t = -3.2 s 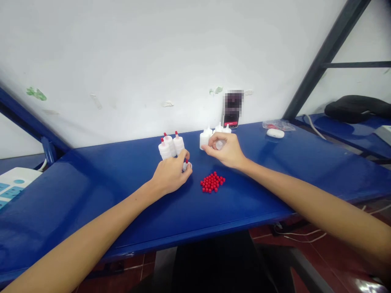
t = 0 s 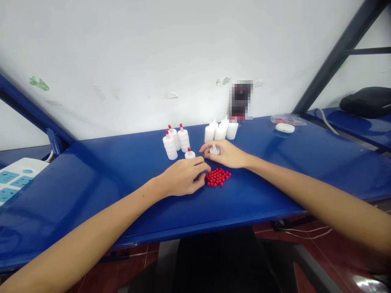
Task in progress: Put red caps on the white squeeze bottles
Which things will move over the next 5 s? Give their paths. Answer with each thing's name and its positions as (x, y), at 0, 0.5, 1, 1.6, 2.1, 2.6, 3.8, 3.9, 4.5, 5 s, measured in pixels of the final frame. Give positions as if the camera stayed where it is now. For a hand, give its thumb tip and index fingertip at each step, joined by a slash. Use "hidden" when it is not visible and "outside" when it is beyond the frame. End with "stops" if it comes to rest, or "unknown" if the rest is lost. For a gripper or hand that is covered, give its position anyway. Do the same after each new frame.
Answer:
white nozzle lid: (214, 150) (217, 143) (212, 145) (217, 152) (216, 158) (214, 160) (214, 152) (215, 154) (205, 146) (196, 140)
small red cap: hidden hidden hidden (208, 163) (209, 160) hidden (207, 154) (207, 155) (197, 147) (188, 139)
left hand: (204, 175)/(209, 173) (205, 181)/(207, 177) (210, 178)/(205, 177) (208, 167)/(204, 171) (208, 164)/(207, 164) (207, 167)/(203, 171) (205, 158)/(209, 153) (206, 159)/(210, 155) (208, 163)/(209, 162) (193, 143)/(190, 142)
right hand: (208, 155)/(201, 153) (216, 144)/(217, 152) (210, 144)/(206, 148) (215, 153)/(215, 158) (209, 162)/(217, 164) (204, 164)/(210, 167) (207, 156)/(205, 155) (205, 158)/(204, 156) (208, 162)/(213, 164) (210, 146)/(206, 149)

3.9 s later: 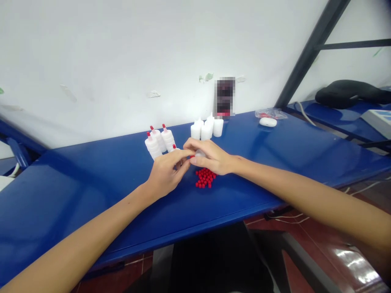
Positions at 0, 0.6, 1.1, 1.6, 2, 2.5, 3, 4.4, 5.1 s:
white nozzle lid: (199, 155) (185, 147) (174, 140) (162, 146) stops
white nozzle lid: hidden hidden hidden (199, 143) (197, 143) (195, 144) (197, 149) (155, 141) (153, 140)
small red cap: (192, 157) (180, 149) (170, 142) (171, 142) (168, 141) (164, 141) (164, 141) hidden hidden
small red cap: hidden hidden hidden hidden hidden hidden (190, 156) (160, 135) (157, 135)
left hand: (191, 161)/(195, 156) (193, 164)/(195, 164) (175, 145)/(173, 144) (175, 145)/(175, 147) (171, 148)/(173, 139) (194, 172)/(202, 168) (189, 160)/(192, 158) (162, 140)/(161, 135) (160, 138)/(160, 137)
right hand: (189, 160)/(188, 157) (193, 164)/(199, 165) (194, 147)/(191, 150) (193, 149)/(186, 144) (197, 146)/(195, 152) (189, 151)/(189, 145) (197, 153)/(190, 155) (204, 130)/(200, 123) (200, 134)/(205, 134)

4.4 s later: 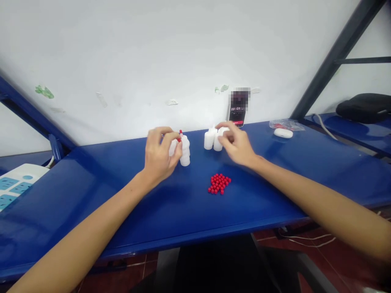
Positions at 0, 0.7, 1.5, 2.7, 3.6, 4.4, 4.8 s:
white nozzle lid: (223, 132) (220, 137) (211, 152) (212, 153) (213, 164) stops
left hand: (180, 144)/(180, 140) (177, 142)/(176, 141) (211, 182)/(205, 187) (211, 185)/(198, 189) (210, 165)/(198, 181) (205, 169)/(198, 176) (205, 170)/(198, 173)
right hand: (219, 137)/(215, 130) (214, 141)/(218, 140) (205, 155)/(201, 152) (206, 157)/(200, 154) (208, 169)/(211, 170) (199, 169)/(211, 170) (198, 169)/(211, 171)

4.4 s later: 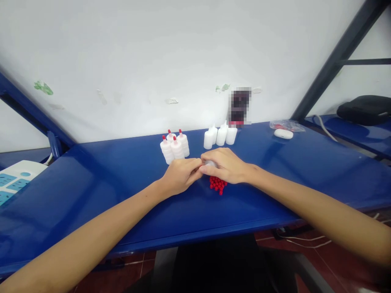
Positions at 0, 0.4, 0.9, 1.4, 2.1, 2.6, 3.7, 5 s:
white nozzle lid: (210, 164) (210, 163) (204, 161) (193, 166) (192, 164) (190, 158) stops
white nozzle lid: hidden hidden hidden (217, 154) (219, 149) (213, 150) hidden (195, 142)
small red cap: hidden hidden (197, 163) (189, 162) (190, 156) (190, 152) stops
left hand: (204, 169)/(197, 175) (204, 170)/(197, 172) (201, 164)/(192, 173) (195, 162)/(180, 172) (201, 172)/(192, 182) (202, 172)/(194, 180) (210, 174)/(199, 174) (208, 176)/(193, 180)
right hand: (198, 168)/(210, 170) (197, 169)/(210, 171) (199, 161)/(205, 164) (204, 160)/(215, 160) (209, 151)/(216, 156) (211, 156)/(209, 155) (200, 174)/(212, 180) (195, 142)/(194, 145)

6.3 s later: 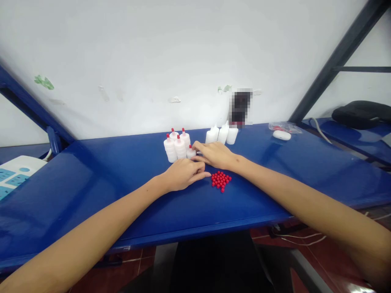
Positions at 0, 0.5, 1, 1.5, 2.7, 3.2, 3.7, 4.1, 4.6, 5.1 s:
white nozzle lid: hidden hidden hidden (206, 157) (192, 147) stops
small red cap: hidden hidden hidden (196, 155) (188, 143) (192, 144) stops
left hand: (210, 176)/(196, 178) (208, 163)/(204, 161) (206, 166)/(207, 165) (199, 158)/(199, 158) (207, 185)/(194, 188) (211, 185)/(204, 189) (213, 184)/(207, 185) (203, 163)/(204, 160) (205, 170)/(208, 166) (206, 171)/(209, 166)
right hand: (191, 159)/(195, 152) (204, 155)/(209, 162) (199, 167)/(208, 172) (201, 166)/(197, 158) (189, 155)/(189, 146) (191, 159)/(194, 149) (200, 149)/(205, 161) (207, 153)/(211, 166) (206, 164)/(194, 159) (206, 164)/(198, 164)

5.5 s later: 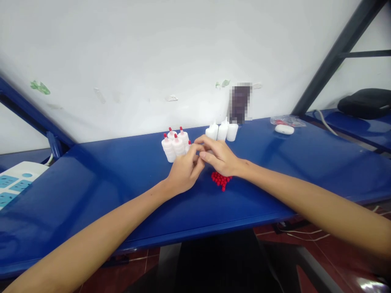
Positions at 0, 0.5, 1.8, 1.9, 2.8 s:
left hand: (202, 158)/(204, 157) (198, 154)/(198, 146) (216, 186)/(223, 185) (218, 190)/(226, 188) (216, 176)/(218, 173)
right hand: (199, 155)/(195, 151) (196, 147)/(194, 135) (197, 142)/(196, 145) (201, 142)/(202, 147) (203, 141)/(202, 144)

